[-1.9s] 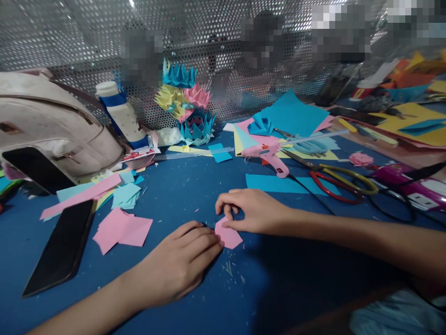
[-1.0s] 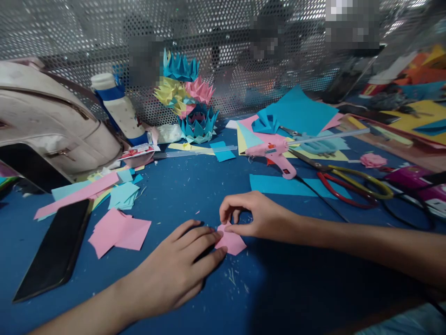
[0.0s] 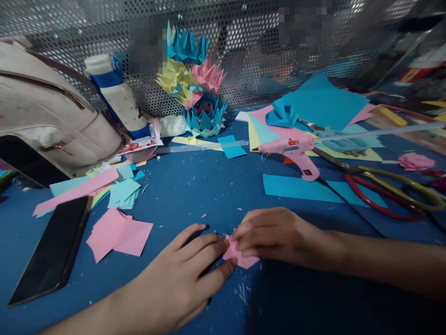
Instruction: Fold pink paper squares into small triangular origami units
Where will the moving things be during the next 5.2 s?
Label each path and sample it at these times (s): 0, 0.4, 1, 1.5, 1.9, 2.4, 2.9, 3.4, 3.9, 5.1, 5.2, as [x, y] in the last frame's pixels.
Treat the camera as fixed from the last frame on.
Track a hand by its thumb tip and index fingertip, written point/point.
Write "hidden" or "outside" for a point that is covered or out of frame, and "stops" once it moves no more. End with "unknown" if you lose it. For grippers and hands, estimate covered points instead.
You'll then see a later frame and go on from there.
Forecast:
right hand: [246, 255]/[236, 252] [251, 251]/[241, 253] [248, 251]/[238, 248] [245, 252]/[240, 251] [246, 255]/[241, 251] [243, 250]/[235, 248] [246, 253]/[242, 253] [248, 255]/[243, 253] [248, 250]/[239, 247] [246, 243]/[253, 245] [240, 237]/[241, 236]

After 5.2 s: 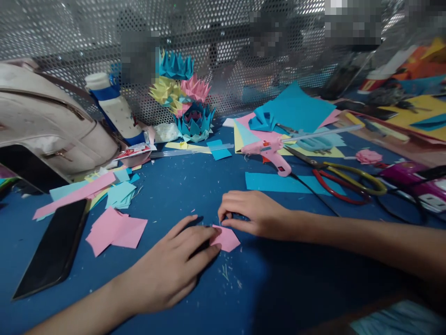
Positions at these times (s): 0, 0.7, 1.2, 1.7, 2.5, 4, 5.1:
left hand: [197, 264]/[223, 247] [219, 237]/[219, 229] [226, 231]/[215, 230] [221, 237]/[216, 225] [216, 268]/[229, 246] [213, 270]/[222, 250] [217, 271]/[224, 249]
right hand: [223, 224]/[225, 224] [225, 232]/[226, 230] [225, 227]/[224, 224] [230, 233]/[241, 236] [221, 227]/[222, 228] [232, 230]/[225, 238] [228, 232]/[230, 234]

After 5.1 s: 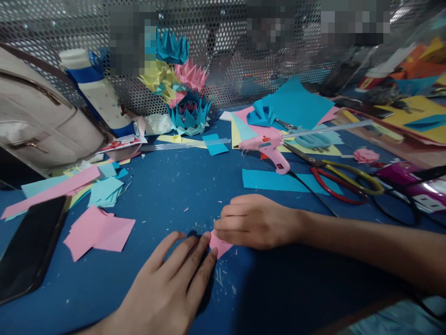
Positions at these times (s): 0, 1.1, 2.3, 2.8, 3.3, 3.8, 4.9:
small folded pink paper square: [220, 244] [220, 238] [221, 243] [217, 233] [218, 232] [223, 230] [221, 235]
left hand: [210, 277]/[218, 251] [225, 291]/[226, 249] [211, 260]/[219, 245] [200, 244]/[217, 231] [198, 244]/[218, 229] [193, 250]/[223, 228] [195, 261]/[216, 247]
right hand: [223, 234]/[225, 234] [222, 236]/[231, 229] [221, 252]/[220, 229] [226, 227]/[216, 225] [226, 222]/[221, 226] [233, 218]/[234, 235] [225, 220]/[218, 219]

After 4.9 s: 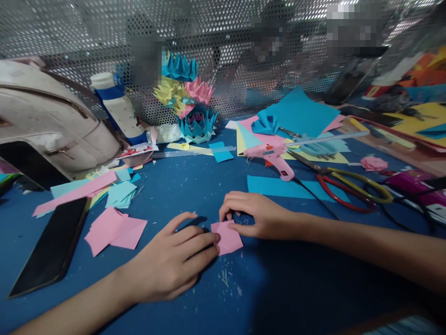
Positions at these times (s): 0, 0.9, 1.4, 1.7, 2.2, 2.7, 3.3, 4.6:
small folded pink paper square: [226, 237] [229, 238] [224, 222] [224, 219] [223, 226] [218, 241] [213, 245] [222, 245]
left hand: [202, 261]/[222, 249] [194, 265]/[228, 259] [191, 252]/[221, 241] [191, 249]/[221, 233] [192, 248]/[220, 235] [194, 237]/[214, 230] [200, 243]/[205, 243] [207, 268]/[219, 251]
right hand: [230, 224]/[223, 223] [229, 229]/[225, 230] [227, 230]/[217, 212] [226, 226]/[217, 210] [225, 213]/[222, 212] [228, 232]/[215, 214] [224, 235]/[212, 220] [223, 232]/[217, 230]

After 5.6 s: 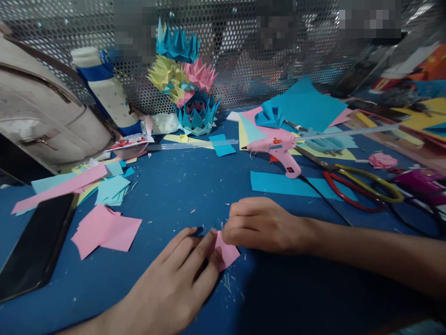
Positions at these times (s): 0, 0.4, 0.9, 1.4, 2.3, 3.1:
left hand: [209, 273]/[221, 254] [209, 272]/[221, 255] [210, 278]/[224, 253] [211, 282]/[223, 254] [209, 274]/[222, 253] [208, 273]/[224, 254]
right hand: [234, 234]/[228, 240] [232, 238]/[230, 242] [236, 231]/[221, 234] [231, 236]/[223, 236] [234, 237]/[225, 240] [217, 239]/[224, 231]

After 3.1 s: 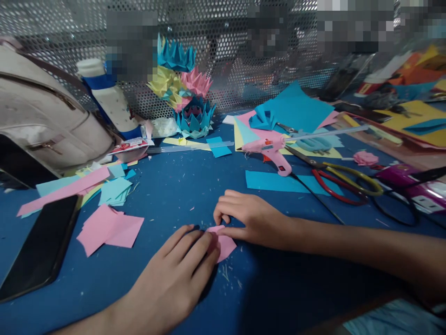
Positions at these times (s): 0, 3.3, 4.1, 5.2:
small folded pink paper square: [222, 243] [230, 247] [232, 239] [234, 240]
left hand: [208, 262]/[222, 246] [208, 276]/[231, 254] [216, 276]/[231, 248] [217, 270]/[229, 238]

